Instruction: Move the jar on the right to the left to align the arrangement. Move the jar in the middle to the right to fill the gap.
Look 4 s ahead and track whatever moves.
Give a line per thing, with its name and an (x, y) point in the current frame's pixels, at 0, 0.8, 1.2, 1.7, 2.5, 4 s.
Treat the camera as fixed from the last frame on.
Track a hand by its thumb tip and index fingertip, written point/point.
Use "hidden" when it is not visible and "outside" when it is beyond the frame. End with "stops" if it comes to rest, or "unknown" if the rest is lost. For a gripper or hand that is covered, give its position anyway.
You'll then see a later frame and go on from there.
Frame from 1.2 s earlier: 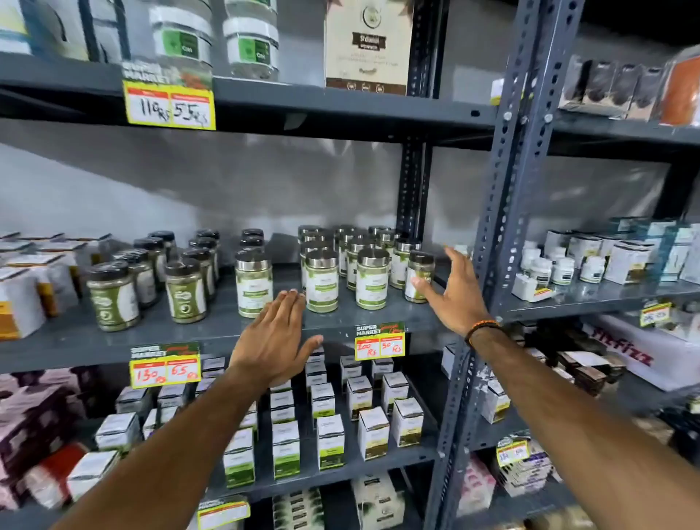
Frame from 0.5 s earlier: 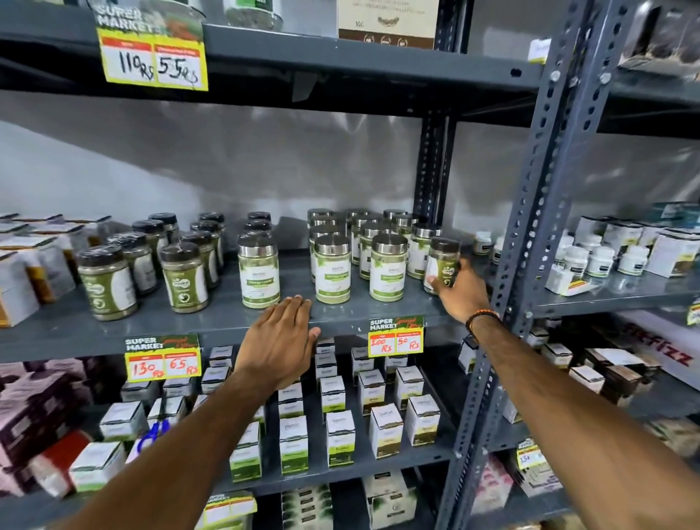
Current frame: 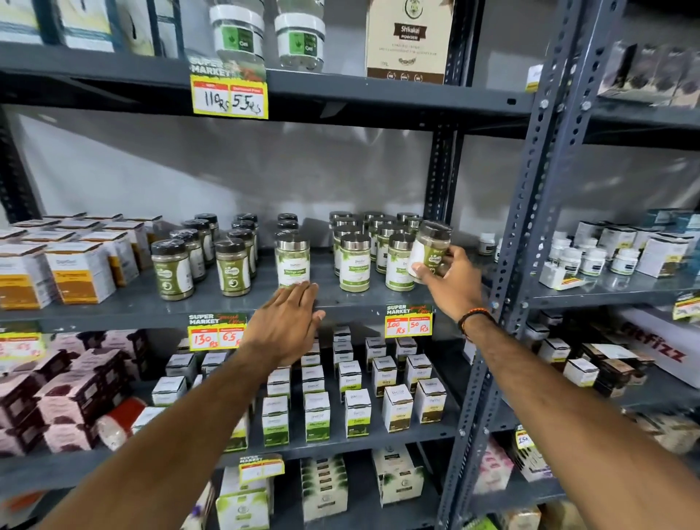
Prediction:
green jar with black lid: (429, 251) (268, 277) (264, 277) stops
silver-lidded jar with white and green label: (292, 260) (292, 260) (292, 260) (292, 260) (292, 263) (450, 266)
left hand: (319, 309)/(313, 285) (144, 318)/(136, 301) (146, 316)/(141, 299) (147, 315)/(139, 301) (148, 315)/(140, 298) (341, 309)/(324, 289)
right hand: (414, 267)/(439, 250) (248, 293)/(281, 275) (247, 303)/(274, 282) (250, 304)/(275, 282) (288, 283)/(299, 236) (445, 285)/(461, 239)

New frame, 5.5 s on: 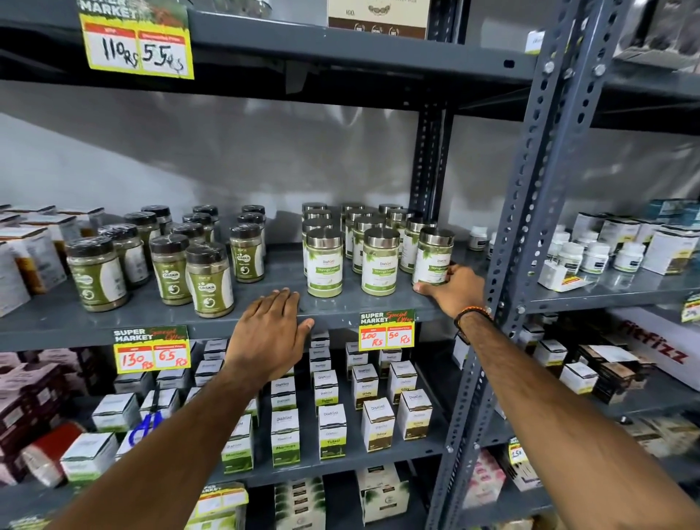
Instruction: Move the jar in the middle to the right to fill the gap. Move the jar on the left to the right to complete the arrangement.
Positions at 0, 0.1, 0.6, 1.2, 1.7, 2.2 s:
green jar with black lid: (210, 280) (210, 280) (210, 280) (210, 280) (219, 274) (234, 269)
left hand: (307, 319)/(291, 296) (307, 319)/(291, 294) (265, 351)/(256, 314) (30, 333)/(29, 303) (46, 334)/(45, 310) (46, 333)/(43, 309)
right hand: (413, 289)/(434, 274) (413, 290)/(436, 275) (367, 294)/(388, 274) (201, 316)/(244, 279) (197, 309)/(225, 288) (215, 304)/(240, 285)

